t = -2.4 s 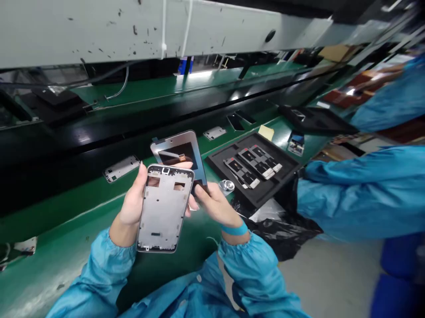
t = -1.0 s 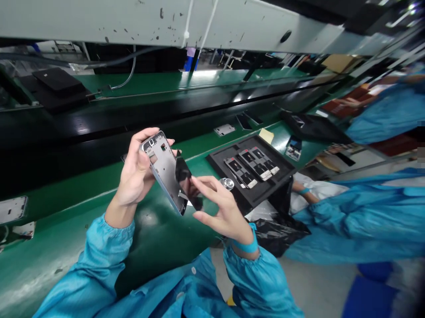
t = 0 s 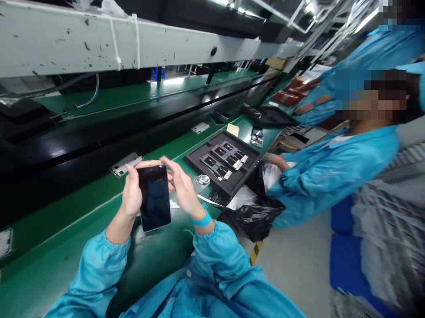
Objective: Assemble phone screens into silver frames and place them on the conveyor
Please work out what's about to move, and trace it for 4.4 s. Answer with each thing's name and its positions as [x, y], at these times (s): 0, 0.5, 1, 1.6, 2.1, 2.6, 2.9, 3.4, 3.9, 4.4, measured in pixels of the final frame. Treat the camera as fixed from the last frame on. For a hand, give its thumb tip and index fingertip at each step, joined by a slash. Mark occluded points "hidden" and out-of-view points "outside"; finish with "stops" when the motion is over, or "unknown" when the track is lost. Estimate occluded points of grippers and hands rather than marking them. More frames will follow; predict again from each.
silver phone frame: [154, 198] [163, 205] [135, 188] [134, 180] [173, 145] [186, 134] hidden hidden hidden hidden
black phone screen: [154, 198] [164, 205] [133, 188] [137, 179] [183, 138] [199, 124] stops
silver phone frame: [200, 128] [200, 128] [200, 128] [200, 128] [200, 128] [200, 128] [200, 128] [179, 112] [146, 180] [185, 187]
black phone screen: [216, 167] [216, 167] [216, 167] [216, 167] [216, 167] [213, 169] [212, 171] [217, 164] [237, 162] [185, 164]
left hand: [129, 160]/[158, 164] [156, 173]/[169, 172] [101, 152]/[121, 151] [77, 163]/[106, 151] unknown
right hand: [171, 175]/[157, 171] [169, 176]/[174, 192] [157, 204]/[162, 224] [141, 215]/[154, 224] [219, 162]/[217, 163] [219, 176]/[218, 166] [216, 180]/[226, 163] [214, 170]/[221, 164] [247, 159]/[234, 165] [204, 173]/[193, 156]

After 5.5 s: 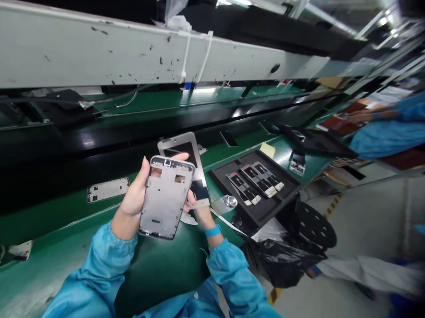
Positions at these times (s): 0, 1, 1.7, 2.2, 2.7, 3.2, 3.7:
silver phone frame: [166, 198] [177, 189] [180, 189] [184, 196] [177, 185] [190, 221] [171, 203]
black phone screen: [186, 163] hidden [201, 200] [194, 197] [185, 189] [199, 226] [173, 207]
left hand: [143, 152]/[189, 155] [153, 157]/[182, 146] [172, 183]/[183, 153] [197, 191]/[194, 167] [182, 169]/[191, 154] [207, 189]/[225, 199] [181, 188]/[181, 164]

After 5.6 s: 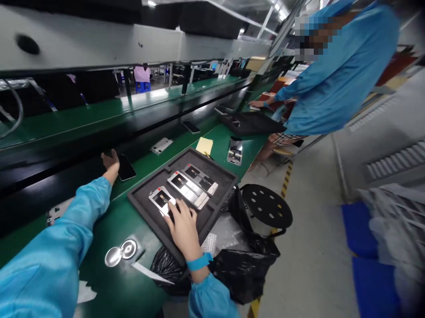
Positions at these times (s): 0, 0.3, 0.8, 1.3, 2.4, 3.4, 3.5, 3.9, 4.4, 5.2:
silver phone frame: [161, 145] [161, 145] [157, 143] [66, 228] [107, 264] [75, 261] [94, 257] [107, 235] [83, 232] [85, 249]
black phone screen: [164, 202] [165, 206] [170, 206] [178, 211] hidden outside outside [64, 274] outside outside
left hand: [121, 146]/[115, 146] [165, 144]/[149, 141] [161, 147]/[149, 132] outside unknown
right hand: [168, 215]/[166, 204] [164, 221]/[167, 203] [169, 214]/[176, 198] [175, 210]/[187, 194] unknown

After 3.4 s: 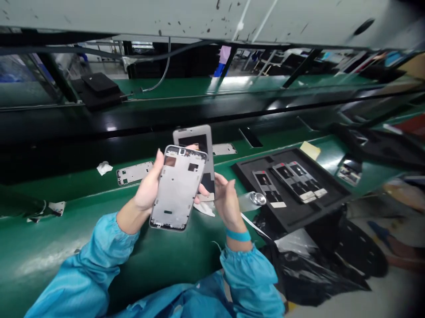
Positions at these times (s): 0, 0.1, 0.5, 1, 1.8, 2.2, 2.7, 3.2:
silver phone frame: [177, 188] [187, 193] [185, 186] [174, 175] [185, 186] [188, 189] [192, 209] [178, 191]
black phone screen: [197, 157] [206, 160] [238, 184] [203, 196] [204, 197] [194, 185] [192, 209] [178, 191]
left hand: [163, 146]/[199, 150] [178, 154]/[208, 160] [164, 155]/[203, 166] [151, 142]/[165, 130] [185, 173]/[185, 151] [197, 176]/[193, 157] [187, 167]/[212, 182] [154, 145]/[180, 153]
right hand: [221, 178]/[201, 181] [213, 183]/[203, 193] [241, 200]/[223, 182] [202, 224]/[201, 193] [200, 220]/[203, 183] [190, 207]/[192, 175] [218, 176]/[203, 198] [200, 194]/[183, 202]

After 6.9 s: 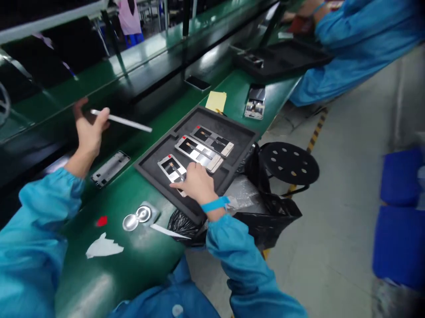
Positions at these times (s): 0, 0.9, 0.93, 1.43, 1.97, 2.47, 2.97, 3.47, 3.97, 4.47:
silver phone frame: hidden [88, 272] [87, 267] [65, 223] [25, 308] outside [31, 278] [16, 266] outside [26, 269]
black phone screen: [175, 172] outside outside outside [55, 215] outside outside outside outside outside
right hand: [171, 185]/[185, 173] outside/[21, 253] outside/[13, 255] [29, 241]/[54, 237] [70, 229]/[85, 222] outside outside/[17, 308] outside outside outside

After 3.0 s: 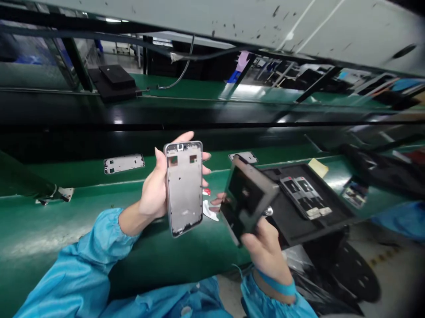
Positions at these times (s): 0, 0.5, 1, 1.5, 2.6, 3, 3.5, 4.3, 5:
silver phone frame: [184, 188] [176, 175] [175, 169] [195, 181] [209, 221] [177, 175] [177, 173] [171, 163] hidden
black phone screen: [246, 200] [206, 199] [208, 198] [201, 180] [209, 221] [177, 175] [177, 173] [171, 163] hidden
left hand: [159, 139]/[194, 133] [149, 134]/[175, 121] [151, 131]/[174, 120] [198, 164]/[194, 143] [207, 176]/[221, 177] [157, 128]/[179, 139] [168, 133]/[172, 140] [148, 131]/[171, 132] unknown
right hand: [233, 236]/[222, 200] [207, 231]/[206, 197] [209, 231]/[209, 195] [194, 214]/[202, 170] [229, 183]/[217, 206] [204, 196]/[188, 218] [194, 198]/[191, 216] [225, 219]/[204, 220] [324, 196]/[308, 197]

